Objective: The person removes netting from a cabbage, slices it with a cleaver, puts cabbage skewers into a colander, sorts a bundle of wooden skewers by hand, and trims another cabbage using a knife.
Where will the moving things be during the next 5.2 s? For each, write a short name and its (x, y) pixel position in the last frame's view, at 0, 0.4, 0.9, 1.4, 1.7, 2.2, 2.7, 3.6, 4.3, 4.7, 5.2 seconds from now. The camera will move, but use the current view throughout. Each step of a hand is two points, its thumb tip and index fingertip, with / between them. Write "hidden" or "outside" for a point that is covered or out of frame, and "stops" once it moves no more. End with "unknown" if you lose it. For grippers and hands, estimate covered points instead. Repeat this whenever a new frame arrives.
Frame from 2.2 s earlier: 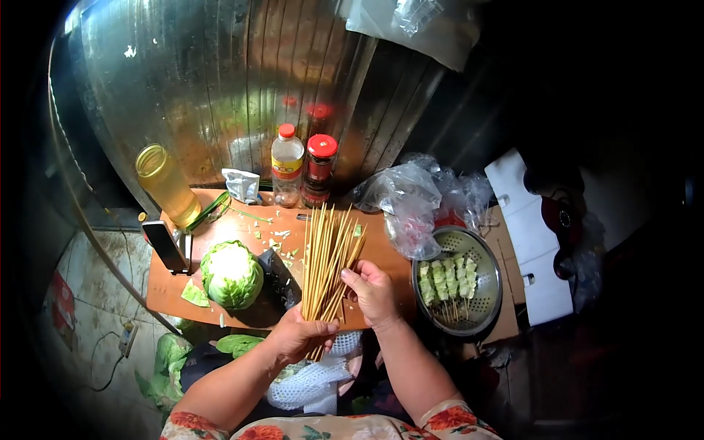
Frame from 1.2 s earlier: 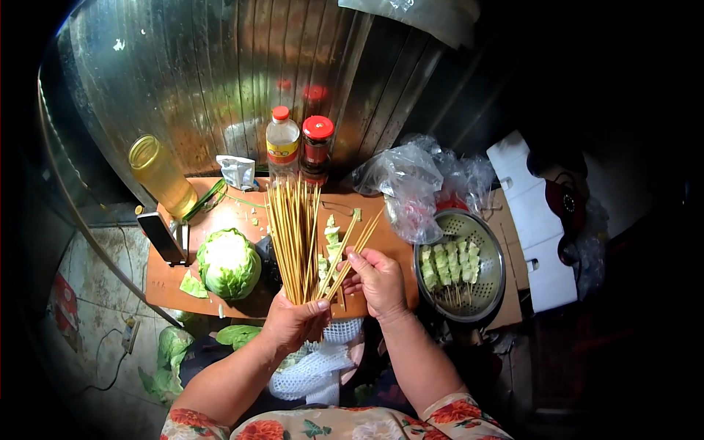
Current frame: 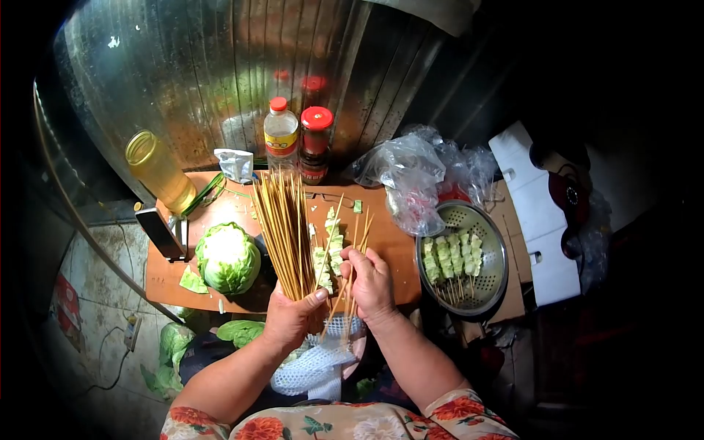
bundle of wooden skewers: (289, 242) (313, 250) (301, 247) (302, 246) (300, 248) (294, 245) (294, 247) (301, 246) (293, 247) stops
left hand: (325, 286)/(312, 272) (341, 305)/(328, 291) (331, 297)/(325, 280) (333, 305)/(327, 280) (333, 299)/(327, 285) (330, 297)/(325, 285) (329, 298)/(323, 278) (331, 304)/(329, 286) stops
right hand: (350, 247)/(346, 250) (338, 255)/(337, 258) (345, 253)/(342, 259) (336, 258)/(334, 257) (338, 258)/(336, 258) (341, 258)/(342, 255) (344, 253)/(337, 254) (335, 256)/(333, 254) (344, 254)/(342, 256) (338, 260)/(331, 257) (343, 257)/(335, 257)

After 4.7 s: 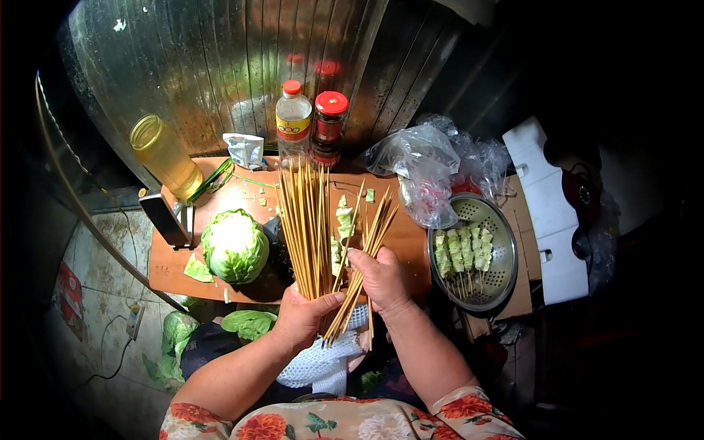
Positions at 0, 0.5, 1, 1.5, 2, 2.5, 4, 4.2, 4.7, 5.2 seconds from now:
bundle of wooden skewers: (309, 236) (307, 238) (328, 243) (333, 245) (323, 242) (328, 243) (317, 240) (313, 240) (325, 244) (326, 246)
smaller bunch of wooden skewers: (366, 253) (370, 254) (367, 254) (370, 254) (373, 250) (374, 251) (384, 249) (381, 247) (376, 250) (374, 249)
left hand: (340, 294)/(337, 278) (339, 295)/(337, 279) (350, 307)/(346, 291) (350, 307)/(349, 288) (348, 299)/(346, 283) (349, 302)/(347, 287) (342, 297)/(342, 285) (342, 297)/(342, 286) (342, 303)/(346, 292) (340, 304)/(346, 293)
right hand: (352, 250)/(344, 247) (357, 248)/(349, 248) (357, 245)/(350, 242) (357, 250)/(353, 242) (364, 245)/(359, 241) (355, 249)/(356, 254) (361, 245)/(365, 248) (361, 243)/(361, 251) (346, 255)/(348, 256) (348, 256)/(348, 260)

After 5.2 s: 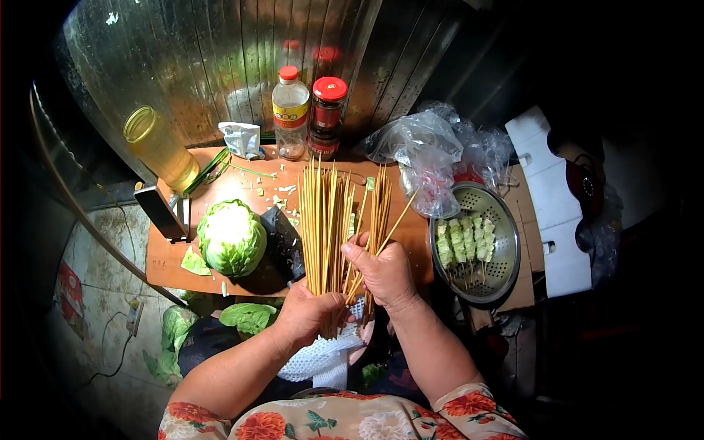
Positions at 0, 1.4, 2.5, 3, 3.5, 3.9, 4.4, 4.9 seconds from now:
bundle of wooden skewers: (324, 236) (317, 235) (312, 236) (322, 234) (312, 232) (321, 234) (312, 232) (308, 233)
smaller bunch of wooden skewers: (375, 240) (369, 241) (363, 246) (369, 247) stops
left hand: (340, 297)/(346, 285) (340, 291)/(342, 283) (338, 290)/(339, 279) (340, 295)/(341, 291) (335, 286)/(335, 273) stops
right hand: (348, 246)/(348, 252) (347, 242)/(345, 239) (348, 243)/(344, 248) (346, 248)/(348, 250) (357, 241)/(355, 244) (346, 247)/(343, 243) (352, 245)/(351, 243) (354, 244)/(351, 235)

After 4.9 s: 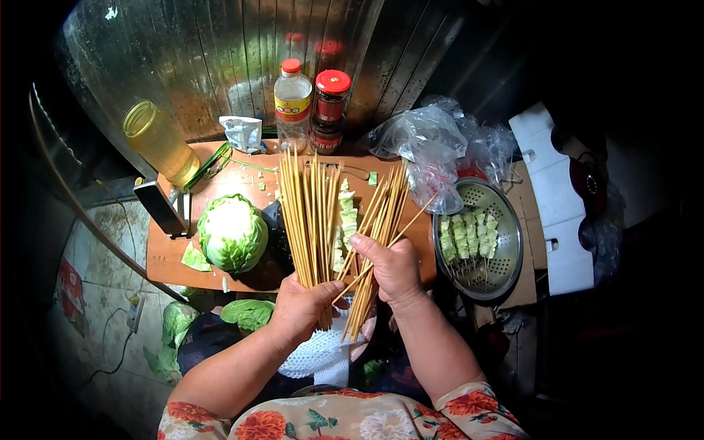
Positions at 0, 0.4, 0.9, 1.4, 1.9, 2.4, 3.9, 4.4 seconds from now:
bundle of wooden skewers: (310, 228) (321, 229) (308, 226) (326, 230) (306, 228) (299, 224) (310, 229) (309, 227)
right hand: (357, 239)/(355, 231) (348, 240)/(351, 233) (354, 238)/(355, 239) (345, 245)/(344, 235) (349, 239)/(349, 233) (356, 240)/(356, 236) (351, 240)/(349, 230) (370, 232)/(371, 228)

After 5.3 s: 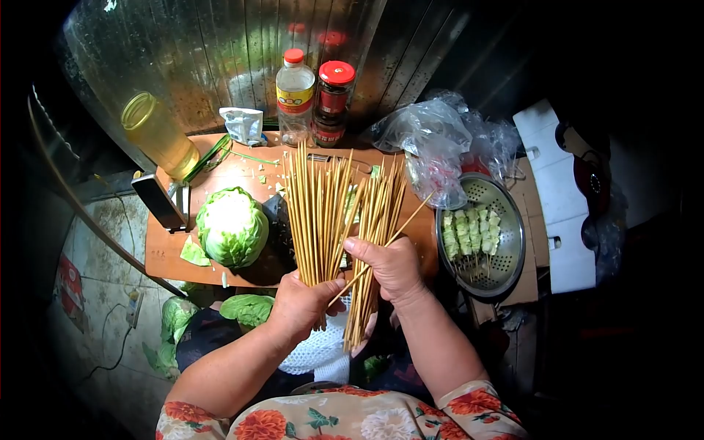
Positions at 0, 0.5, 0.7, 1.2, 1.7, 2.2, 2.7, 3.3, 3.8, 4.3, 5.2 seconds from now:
right hand: (353, 242)/(352, 230) (362, 239)/(359, 232) (368, 239)/(364, 231) (360, 239)/(357, 227) (372, 238)/(368, 233) (362, 238)/(359, 226) (366, 238)/(364, 226) (357, 245)/(353, 232) (364, 241)/(362, 235) (358, 239)/(355, 228) (358, 242)/(355, 233)

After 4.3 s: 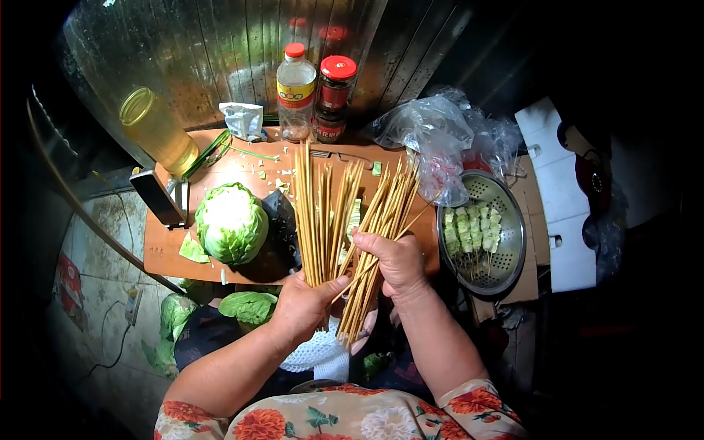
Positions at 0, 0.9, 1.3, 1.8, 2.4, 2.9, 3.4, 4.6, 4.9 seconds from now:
bundle of wooden skewers: (323, 222) (311, 217) (330, 224) (301, 219) (318, 224) (298, 220) (325, 222) (333, 225) (323, 225)
left hand: (347, 280)/(349, 275) (341, 271)/(340, 271) (349, 280)/(349, 276) (340, 273)/(341, 266) (341, 279)/(344, 272) (332, 266)/(336, 264) (347, 274)/(347, 274) (351, 280)/(351, 279) (348, 278)/(352, 272)

